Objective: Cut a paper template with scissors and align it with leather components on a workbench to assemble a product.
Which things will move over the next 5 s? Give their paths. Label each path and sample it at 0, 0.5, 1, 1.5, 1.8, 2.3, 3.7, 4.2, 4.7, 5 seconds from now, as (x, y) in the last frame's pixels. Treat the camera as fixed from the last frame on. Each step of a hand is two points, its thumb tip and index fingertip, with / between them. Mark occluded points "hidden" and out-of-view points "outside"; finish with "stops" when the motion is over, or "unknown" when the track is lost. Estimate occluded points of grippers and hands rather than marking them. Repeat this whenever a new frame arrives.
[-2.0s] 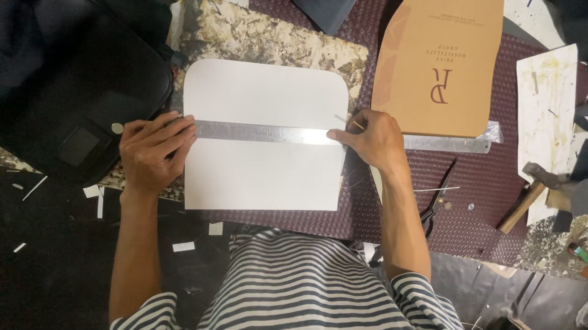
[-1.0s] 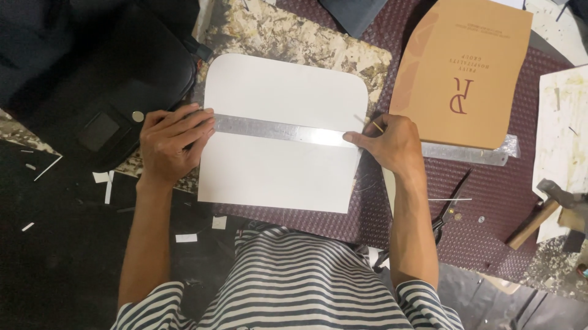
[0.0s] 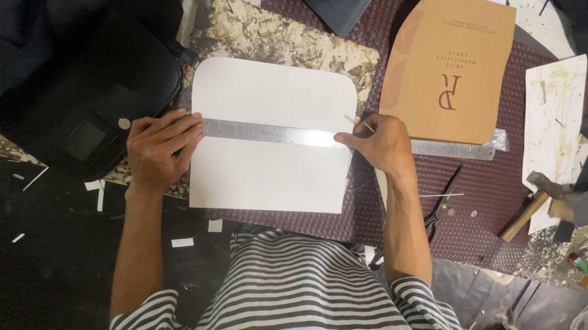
thin yellow marking pen: (364, 125) (364, 126) (366, 124) (363, 119) (364, 115) (384, 123) (330, 155) (376, 166) (376, 162) (400, 174)
left hand: (203, 130)/(205, 130) (203, 131)/(204, 130) (203, 131)/(205, 129) (207, 128)/(203, 128) (205, 97)/(260, 87) (246, 118)/(296, 140) (259, 119)/(292, 136) (231, 104)/(301, 133) (237, 108)/(301, 134) (236, 106)/(299, 132)
right hand: (337, 138)/(358, 134) (337, 138)/(362, 121) (339, 138)/(363, 121) (339, 141)/(364, 122) (338, 138)/(372, 117) (342, 133)/(372, 123) (324, 160)/(319, 157) (375, 162)/(371, 156) (383, 162)/(380, 160) (415, 170)/(398, 170)

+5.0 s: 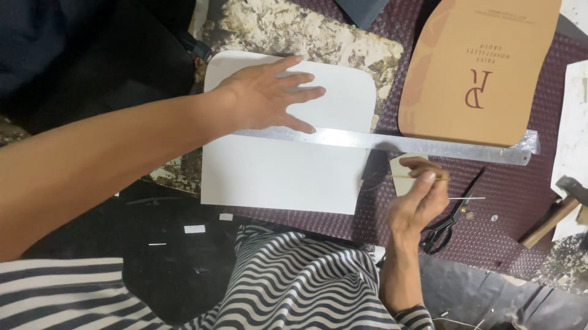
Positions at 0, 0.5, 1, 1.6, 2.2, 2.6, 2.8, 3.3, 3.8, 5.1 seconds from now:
white paper template: (287, 136) (287, 136) (288, 137) (290, 150) (294, 133) (295, 161) (308, 199) (343, 238) (377, 291) (393, 301)
long steel ruler: (361, 140) (370, 145) (526, 185) (516, 177) (524, 186) stops
thin yellow marking pen: (415, 178) (411, 155) (495, 219) (518, 168) (511, 202) stops
black scissors: (453, 216) (453, 216) (453, 216) (453, 216) (453, 216) (448, 222) (448, 238) (351, 287) (358, 307) (355, 293)
left hand: (246, 101)/(310, 129) (255, 82)/(284, 41) (293, 117)/(291, 50) (281, 111)/(244, 88) (248, 151)/(221, 128) (241, 172)/(178, 150) (236, 199)/(152, 182) (256, 217)/(163, 216) (281, 250)/(181, 271) (293, 266)/(190, 286)
right hand: (433, 175)/(414, 174) (403, 160)/(405, 134) (477, 207)/(489, 200) (489, 169)/(511, 171) (433, 231)/(455, 230) (429, 240)/(436, 234) (433, 257)/(431, 250) (355, 327)/(331, 287) outside/(340, 311) outside/(339, 302)

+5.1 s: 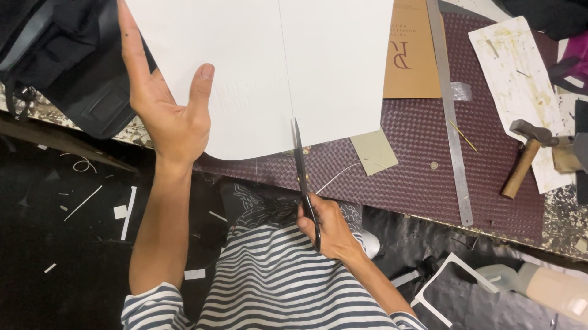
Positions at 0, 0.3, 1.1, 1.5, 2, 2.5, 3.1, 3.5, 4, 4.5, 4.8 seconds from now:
white paper template: (265, 50) (266, 51) (372, 42) (458, 58) (530, 105) (584, 130) (579, 133) (584, 133) (575, 129) (567, 125) (564, 124)
black scissors: (304, 186) (304, 186) (350, 180) (390, 191) (432, 213) (451, 224) (450, 226) (448, 224) (443, 222) stops
left hand: (207, 60)/(125, 13) (209, 63)/(127, 15) (311, 31)/outside (403, 30)/outside (490, 64)/outside (551, 86)/outside (546, 88)/(575, 21) (550, 90)/(576, 23) (540, 88)/(568, 21) (533, 84)/(556, 17) (528, 84)/(552, 16)
right hand: (300, 218)/(301, 219) (300, 218)/(302, 220) (341, 213)/(333, 217) (376, 219)/(363, 226) (415, 236)/(388, 240) (430, 240)/(403, 245) (430, 241)/(402, 245) (425, 238)/(401, 243) (419, 234)/(399, 242) stops

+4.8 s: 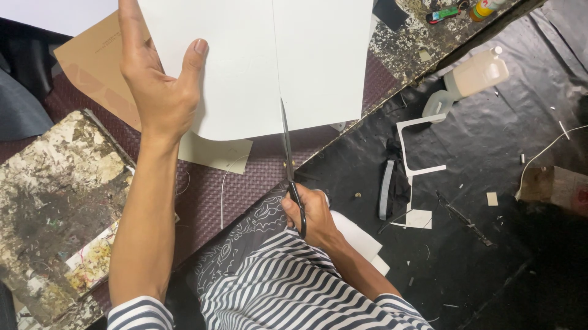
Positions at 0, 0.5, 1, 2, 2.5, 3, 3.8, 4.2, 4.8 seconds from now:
white paper template: (259, 35) (257, 36) (253, 36) (253, 44) (252, 44) (249, 45) (250, 52) stops
left hand: (200, 35)/outside (198, 36)/outside (195, 37)/outside (197, 51)/(120, 5) (196, 52)/(118, 6) (194, 52)/(114, 6) (199, 66)/(121, 16) stops

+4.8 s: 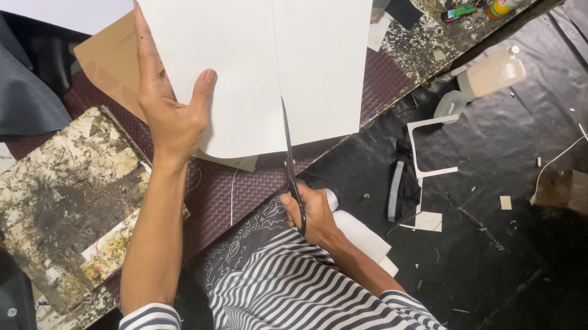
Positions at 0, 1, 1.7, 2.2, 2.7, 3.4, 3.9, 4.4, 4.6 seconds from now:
white paper template: (260, 51) (264, 60) (262, 63) (266, 66) (265, 66) (270, 75) (268, 76) (267, 77) (272, 80)
left hand: (211, 65)/(137, 16) (216, 80)/(146, 32) (217, 84)/(148, 39) (220, 90)/(153, 45) (221, 90)/(155, 46) (227, 105)/(167, 63) (226, 105)/(166, 62) (226, 108)/(166, 65) (229, 112)/(171, 69)

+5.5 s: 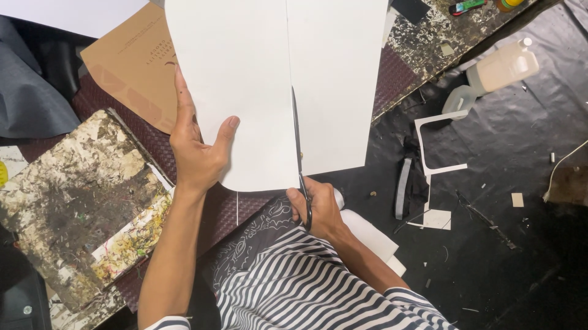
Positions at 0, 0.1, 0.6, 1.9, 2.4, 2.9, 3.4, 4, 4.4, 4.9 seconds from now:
white paper template: (277, 83) (276, 84) (274, 84) (279, 94) (284, 105) (282, 106) (277, 106) (279, 112) stops
left hand: (234, 116)/(175, 74) (234, 117)/(175, 74) (233, 117)/(175, 74) (237, 127)/(184, 79) (240, 141)/(191, 96) (238, 142)/(188, 99) (236, 142)/(185, 99) (235, 149)/(187, 107) stops

